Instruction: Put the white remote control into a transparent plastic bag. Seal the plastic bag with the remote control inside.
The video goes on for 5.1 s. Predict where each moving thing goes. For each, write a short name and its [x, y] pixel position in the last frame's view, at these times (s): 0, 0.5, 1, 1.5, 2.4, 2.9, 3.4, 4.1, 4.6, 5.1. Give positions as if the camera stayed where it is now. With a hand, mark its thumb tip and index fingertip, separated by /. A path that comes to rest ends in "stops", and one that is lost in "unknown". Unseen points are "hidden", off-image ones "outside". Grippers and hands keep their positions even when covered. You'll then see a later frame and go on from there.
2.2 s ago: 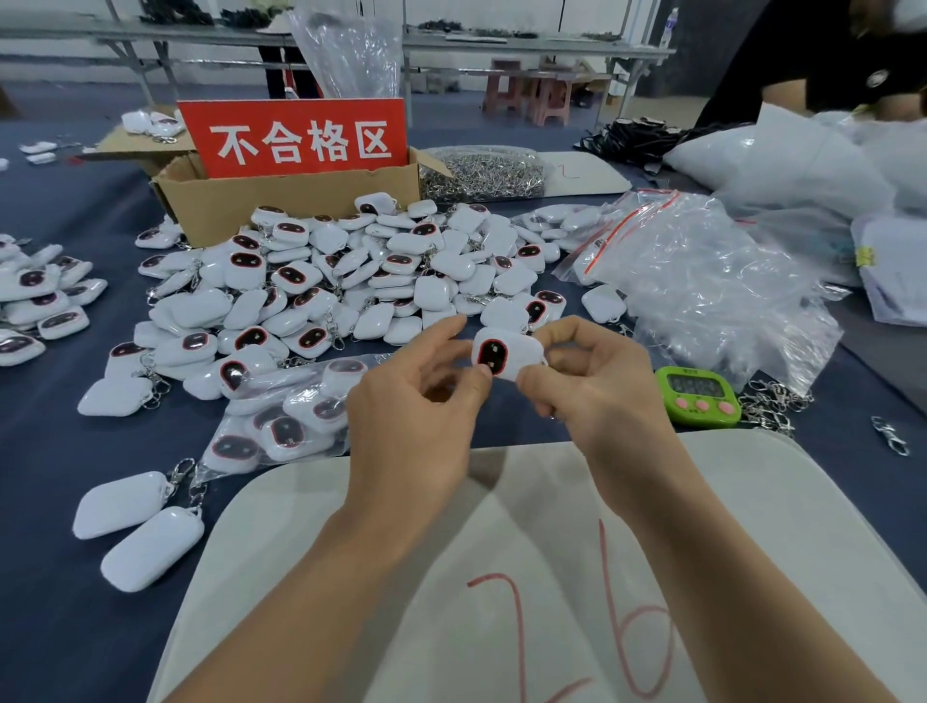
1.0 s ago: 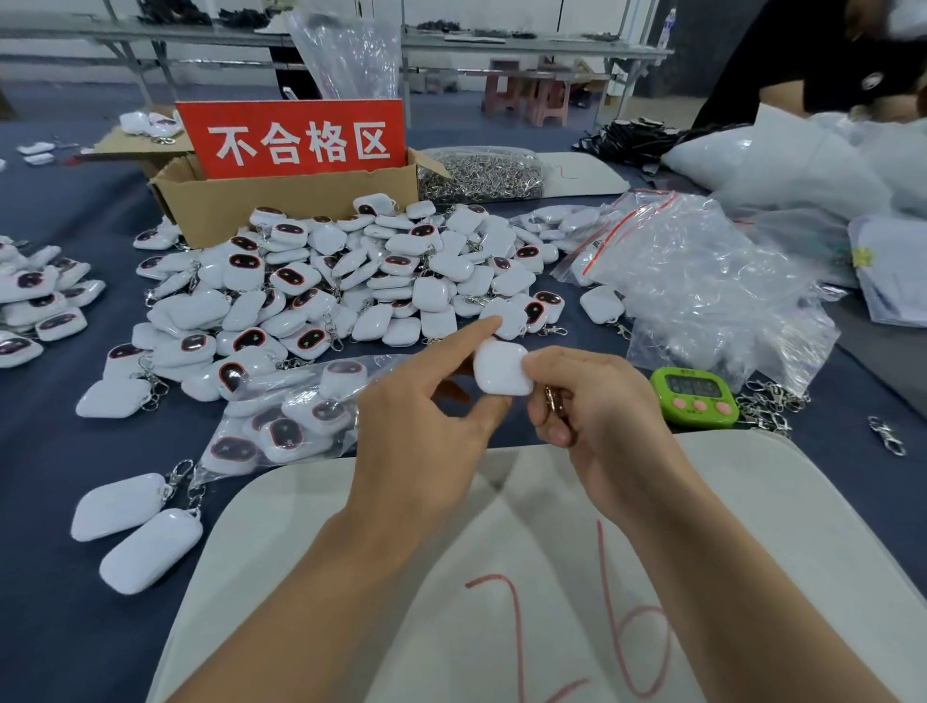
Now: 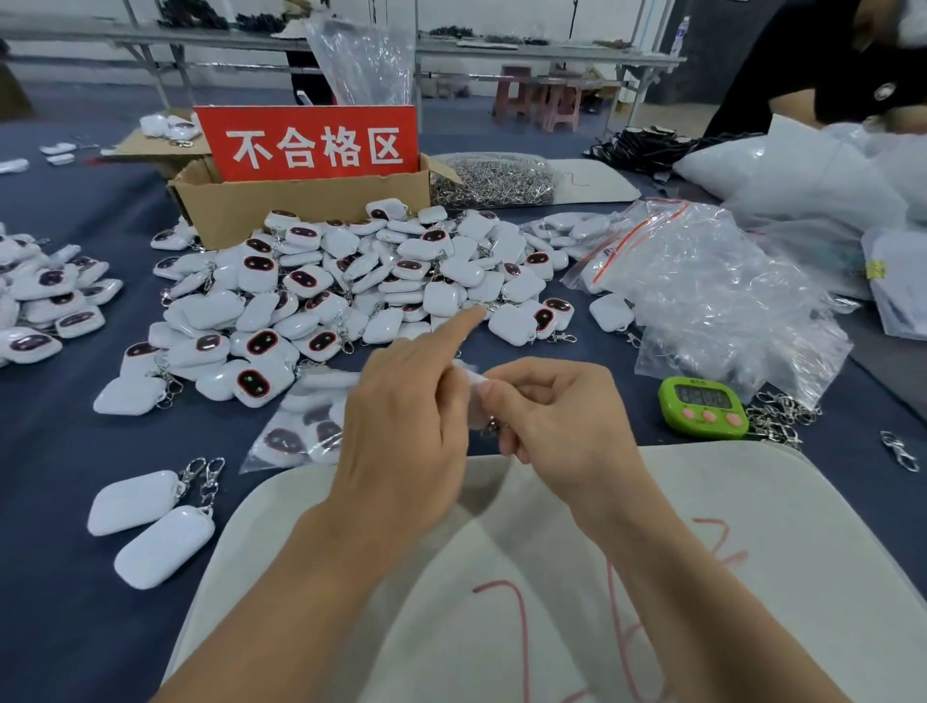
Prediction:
white remote control keychain: [475, 391] [488, 420] hidden hidden hidden hidden hidden hidden hidden hidden
transparent zip bag full of remotes: [322, 417] [421, 413] [504, 382] [498, 377] [488, 392] [487, 394] [491, 404] [489, 409] [493, 413] [494, 415]
left hand: [447, 364]/[469, 303] [467, 348]/[488, 296] [453, 362]/[470, 325] [428, 307]/[430, 298] [435, 335]/[438, 342] [449, 343]/[457, 334] [480, 361]/[483, 352] [486, 365]/[484, 357] [479, 372]/[479, 371] [486, 370]/[488, 370]
right hand: [479, 382]/[472, 388] [515, 426]/[472, 372] [570, 330]/[575, 323] [577, 319]/[582, 328] [562, 330]/[574, 365] [541, 337]/[539, 362] [513, 350]/[511, 364] [512, 360]/[507, 379] [507, 373]/[506, 376] [498, 367]/[497, 374]

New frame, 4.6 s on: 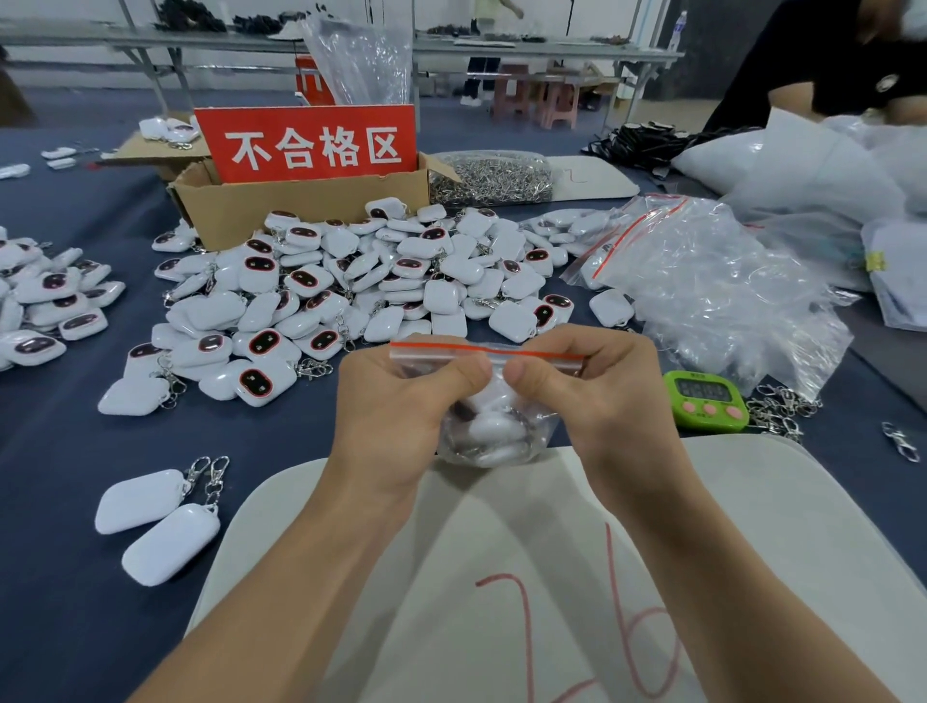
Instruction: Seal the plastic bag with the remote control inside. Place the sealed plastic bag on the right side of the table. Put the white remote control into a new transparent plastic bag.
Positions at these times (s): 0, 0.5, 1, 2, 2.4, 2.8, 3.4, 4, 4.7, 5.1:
transparent zip bag full of remotes: [494, 407] [496, 409] [493, 399] [500, 356] [519, 359] [532, 384] [810, 386] [808, 375] stops
transparent zip bag with red strip: hidden hidden hidden hidden hidden hidden [663, 220] [536, 134] [400, 391] [398, 384]
left hand: [480, 369]/[480, 367] [486, 366]/[488, 366] [442, 313]/[485, 364] [487, 372]/[492, 340] [496, 361]/[488, 317] [543, 392]/[527, 388] [639, 238]/[598, 242] [456, 127]/[480, 115] [506, 460]/[448, 290] [504, 451]/[437, 276]
right hand: [507, 369]/[506, 371] [499, 363]/[498, 369] [546, 356]/[515, 361] [509, 352]/[527, 342] [524, 366]/[495, 346] [522, 371]/[509, 350] [799, 372]/[809, 359] [595, 326]/[593, 270] [451, 378]/[454, 390] [463, 374]/[451, 391]

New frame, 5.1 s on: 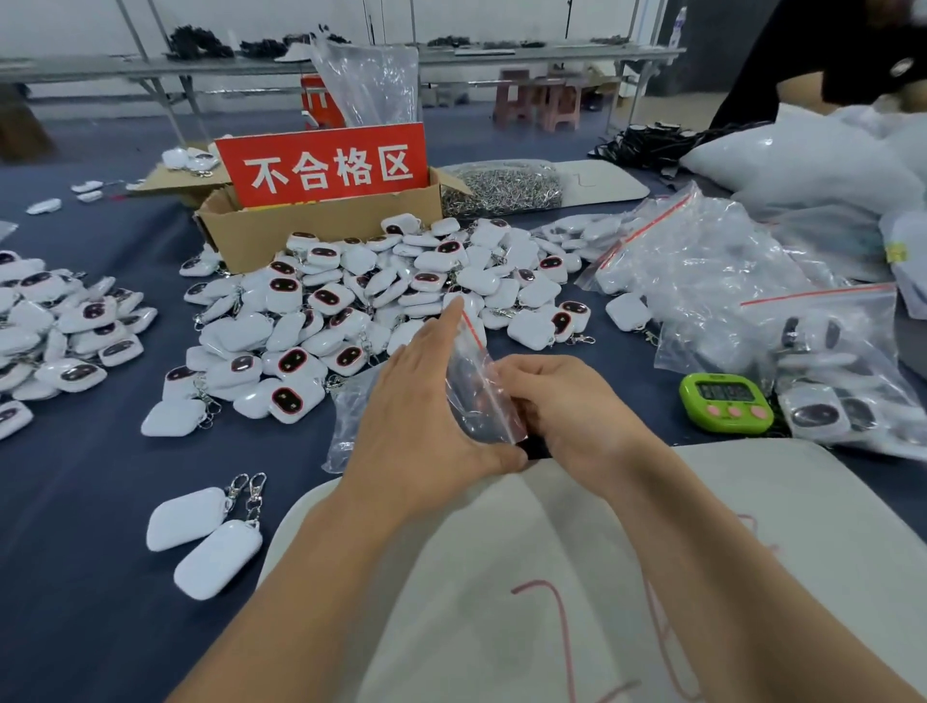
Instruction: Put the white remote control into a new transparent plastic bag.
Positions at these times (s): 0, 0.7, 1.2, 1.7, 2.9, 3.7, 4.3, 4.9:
transparent zip bag with red strip: [427, 399] [378, 408] [336, 427] stops
white remote control keychain: [530, 329] [517, 345] [502, 376] [512, 354] [508, 384] [506, 382] [510, 372] [500, 374]
left hand: [531, 459]/[458, 291] [449, 427]/[411, 311] [481, 404]/[480, 343] [474, 356]/[498, 322] [491, 365]/[517, 355] [500, 362]/[509, 358] [495, 380]/[499, 349] [501, 373]/[505, 357]
right hand: [486, 385]/[475, 402] [516, 364]/[519, 329] [498, 390]/[492, 360] [529, 362]/[502, 369] [508, 391]/[481, 418] [491, 402]/[497, 429] [532, 372]/[507, 348] [532, 355]/[511, 356]

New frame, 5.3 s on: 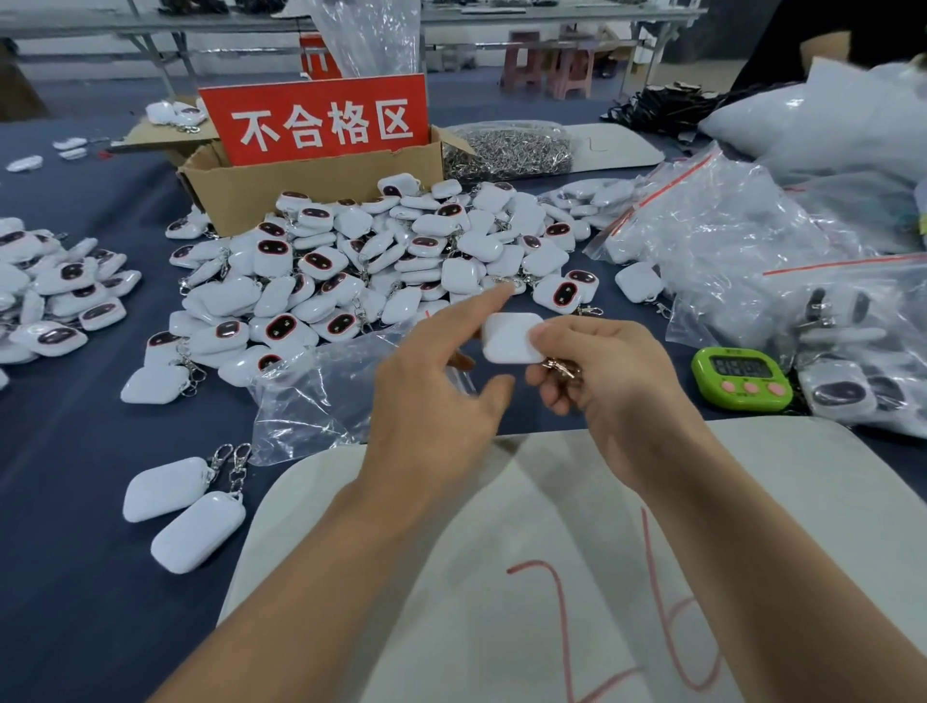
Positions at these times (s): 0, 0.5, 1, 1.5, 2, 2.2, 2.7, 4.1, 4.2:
transparent zip bag with red strip: [324, 396] [324, 396] [375, 388] [378, 392] [415, 379] [413, 334] [419, 370] [343, 401] [343, 401]
white remote control keychain: [513, 338] [503, 338] [518, 349] [493, 375] [468, 375] [438, 374] [367, 371] [334, 380] [334, 380]
white remote control keychain: [558, 293] [558, 293] [558, 293] [558, 293] [558, 293] [558, 293] [555, 293] [509, 336] [508, 340]
left hand: [507, 378]/[509, 291] [459, 315]/[484, 300] [438, 401]/[418, 280] [489, 417]/[444, 288] [485, 377]/[492, 312] [447, 315]/[443, 283] [472, 363]/[476, 296] [502, 346]/[498, 315] [498, 348]/[512, 304]
right hand: [531, 338]/[521, 353] [521, 345]/[508, 346] [528, 345]/[525, 340] [510, 366]/[493, 360] [480, 349]/[474, 377] [578, 297]/[554, 296] [525, 335]/[546, 277] [506, 337]/[490, 329] [509, 335]/[485, 330]

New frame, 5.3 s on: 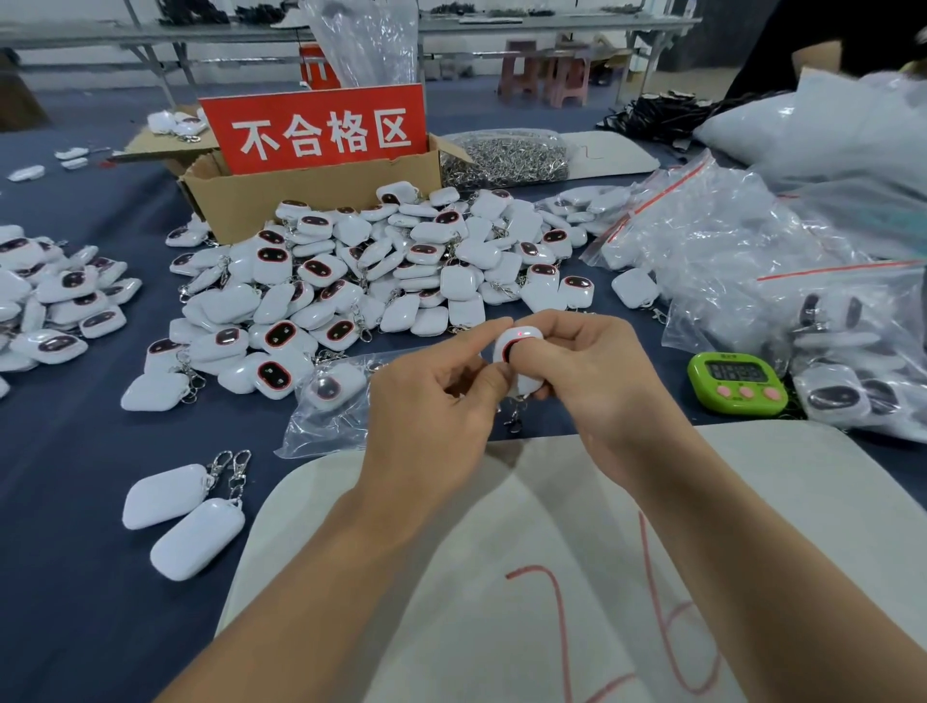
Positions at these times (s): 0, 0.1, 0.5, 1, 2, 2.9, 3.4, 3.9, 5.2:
transparent zip bag with red strip: [340, 404] [340, 404] [340, 404] [340, 404] [340, 404] [365, 391] [360, 393] [384, 319] [396, 397]
white remote control keychain: [519, 359] [514, 358] [513, 350] [490, 341] [492, 327] [515, 360] hidden hidden hidden
white remote control keychain: [543, 296] [543, 296] [543, 296] [543, 296] [543, 296] [543, 296] [543, 296] [529, 301] [511, 344]
left hand: [503, 361]/[514, 306] [500, 358]/[515, 309] [501, 353]/[508, 310] [472, 333]/[485, 317] [451, 313]/[492, 315] [467, 368]/[454, 339] [464, 352]/[477, 286] [369, 309]/[368, 238] [475, 331]/[489, 310]
right hand: [511, 352]/[496, 353] [509, 352]/[492, 351] [504, 384]/[490, 345] [495, 372]/[479, 310] [488, 334]/[470, 332] [526, 348]/[517, 360] [499, 339]/[469, 348] [520, 332]/[522, 289] [500, 368]/[495, 355]

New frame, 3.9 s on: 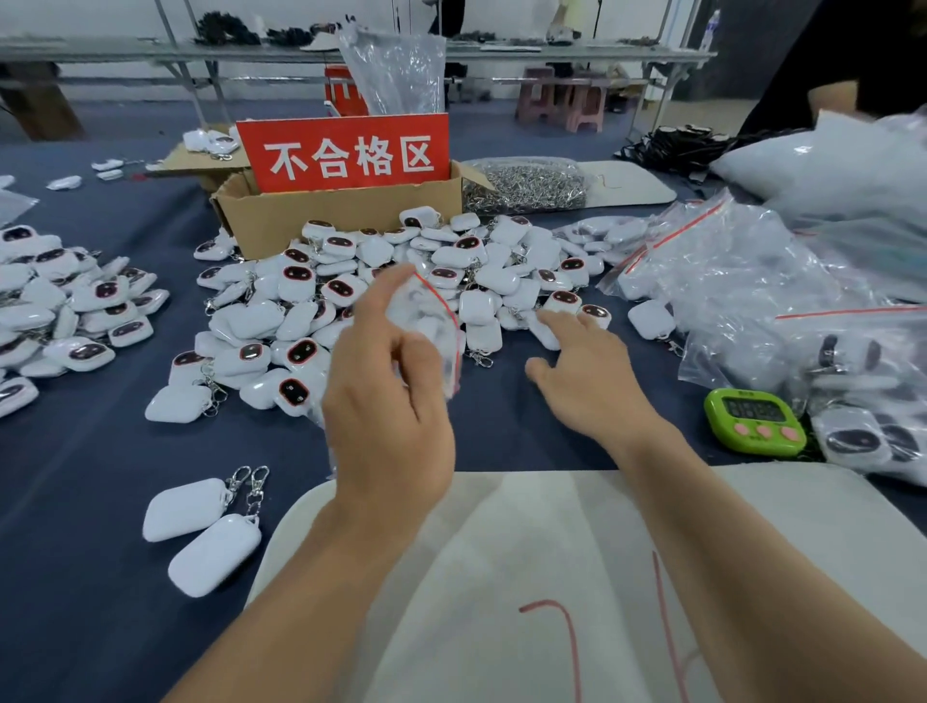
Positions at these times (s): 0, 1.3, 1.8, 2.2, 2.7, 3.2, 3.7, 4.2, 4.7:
transparent zip bag with red strip: [413, 348] [417, 421] stops
white remote control keychain: [547, 329] [533, 375] [524, 378] [521, 382] [513, 385] [514, 381] [510, 365] [516, 362] [514, 357]
left hand: [396, 335]/[399, 268] [498, 360]/[512, 340] [517, 365]/[526, 347] [518, 370]/[526, 358] [509, 371]/[515, 363] [511, 371]/[511, 362] [489, 356]/[491, 323] [474, 354]/[491, 329] [493, 350]/[494, 323]
right hand: [537, 359]/[540, 316] [520, 397]/[516, 384] [528, 380]/[513, 384] [524, 378]/[504, 381] [516, 392]/[495, 382] [519, 393]/[493, 374] [501, 385]/[508, 340] [500, 384]/[511, 333] [513, 376]/[514, 333]

